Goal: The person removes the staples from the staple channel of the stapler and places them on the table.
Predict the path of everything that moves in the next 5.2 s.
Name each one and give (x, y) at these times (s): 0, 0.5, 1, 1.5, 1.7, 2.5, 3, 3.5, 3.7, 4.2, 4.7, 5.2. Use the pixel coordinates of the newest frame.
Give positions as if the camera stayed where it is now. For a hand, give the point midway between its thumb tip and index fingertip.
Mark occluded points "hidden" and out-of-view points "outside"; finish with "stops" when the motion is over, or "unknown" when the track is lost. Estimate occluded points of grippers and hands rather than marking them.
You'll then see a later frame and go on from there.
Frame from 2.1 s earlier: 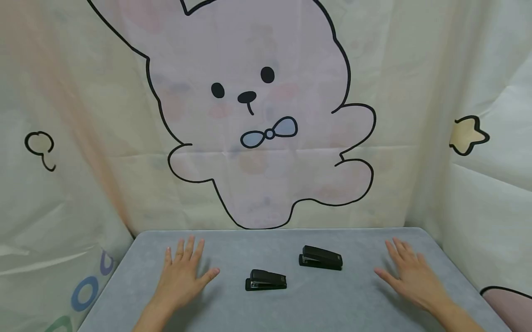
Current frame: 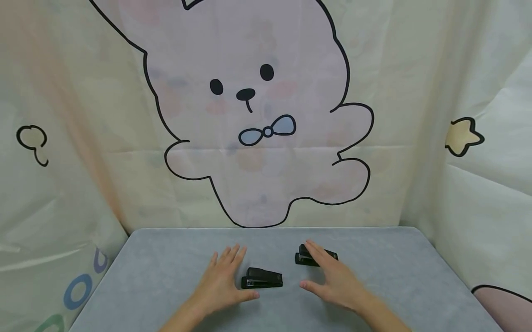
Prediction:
black stapler: (263, 278) (263, 278) (263, 278) (263, 277) (263, 278) (275, 289) (288, 296) stops
left hand: (255, 271) (260, 274) (257, 276) (258, 279) (258, 279) (270, 291) (280, 300) (273, 299) (266, 302) (270, 307) stops
right hand: (305, 263) (286, 274) (281, 281) (282, 283) (281, 284) (295, 298) (306, 304) (306, 302) (300, 299) (286, 298) stops

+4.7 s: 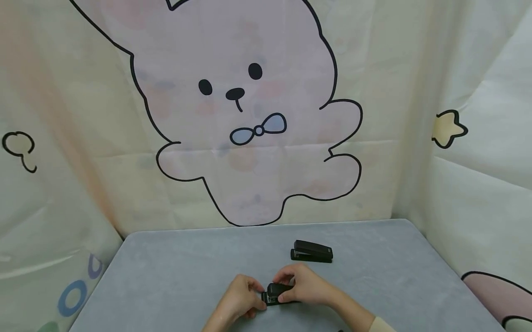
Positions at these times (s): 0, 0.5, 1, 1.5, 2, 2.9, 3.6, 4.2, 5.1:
black stapler: (280, 292) (280, 293) (280, 294) (284, 296) (287, 295) (291, 295) stops
right hand: (278, 296) (278, 295) (284, 289) (294, 284) (310, 281) (329, 283) (337, 293) (339, 296) (317, 289)

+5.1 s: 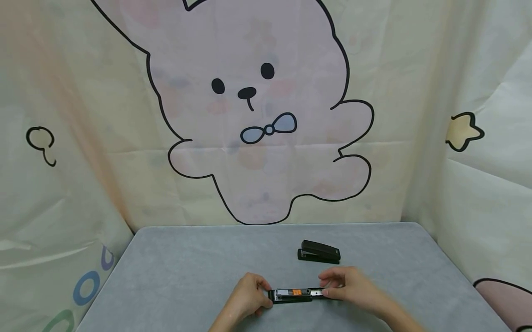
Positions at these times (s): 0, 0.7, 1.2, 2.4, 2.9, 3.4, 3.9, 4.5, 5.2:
black stapler: (298, 294) (294, 295) (287, 296) (282, 296) (284, 296) (295, 296) (298, 294) stops
silver strip of staples: (283, 292) (283, 292) (283, 292) (281, 292) (283, 293) (292, 287) (308, 283) (336, 274) (372, 275)
right hand: (324, 290) (301, 300) (293, 305) (286, 297) (290, 293) (301, 289) (315, 287) (344, 278) (381, 277)

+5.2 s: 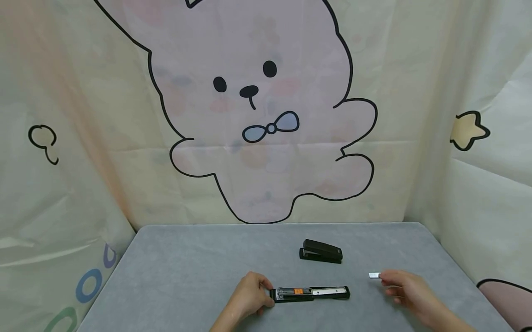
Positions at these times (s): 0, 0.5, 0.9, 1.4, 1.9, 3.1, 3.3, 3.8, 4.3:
black stapler: (301, 294) (301, 294) (302, 295) (302, 295) (301, 295) (302, 296) (302, 297) (293, 297) (280, 295)
silver strip of staples: (374, 275) (383, 278) (383, 280) (384, 280) hidden (384, 281) stops
left hand: (277, 303) (277, 303) (277, 303) (277, 303) (277, 303) (276, 304) (276, 304) (268, 303) (256, 300)
right hand: (384, 277) (392, 281) (392, 283) (394, 281) (375, 285) (344, 297) (343, 298) (336, 301) (323, 298)

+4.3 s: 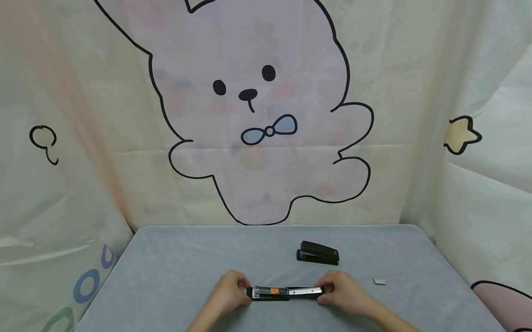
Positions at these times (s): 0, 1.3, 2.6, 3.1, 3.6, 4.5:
black stapler: (278, 292) (242, 287) (200, 287) stops
left hand: (253, 301) (215, 295) (177, 294) (183, 286) (228, 277) (292, 258)
right hand: (320, 299) (280, 294) (242, 294) (250, 286) (296, 278) (341, 259)

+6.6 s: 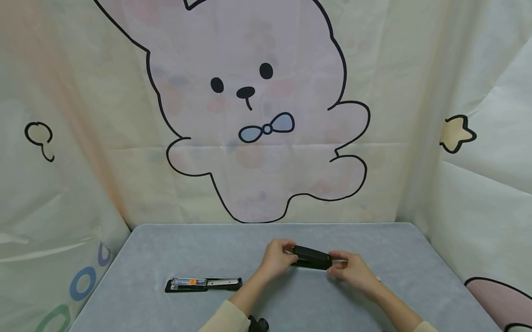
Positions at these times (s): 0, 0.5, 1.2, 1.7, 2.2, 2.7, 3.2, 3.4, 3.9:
black stapler: (312, 257) (310, 259) (307, 264) (305, 272) (304, 280) (302, 289) (299, 295) stops
left hand: (301, 254) (300, 257) (299, 259) (297, 268) (294, 277) (291, 289) (287, 296) (287, 297) (281, 303)
right hand: (333, 264) (331, 266) (329, 273) (328, 280) (326, 287) (325, 297) (324, 300) (323, 299) (317, 295)

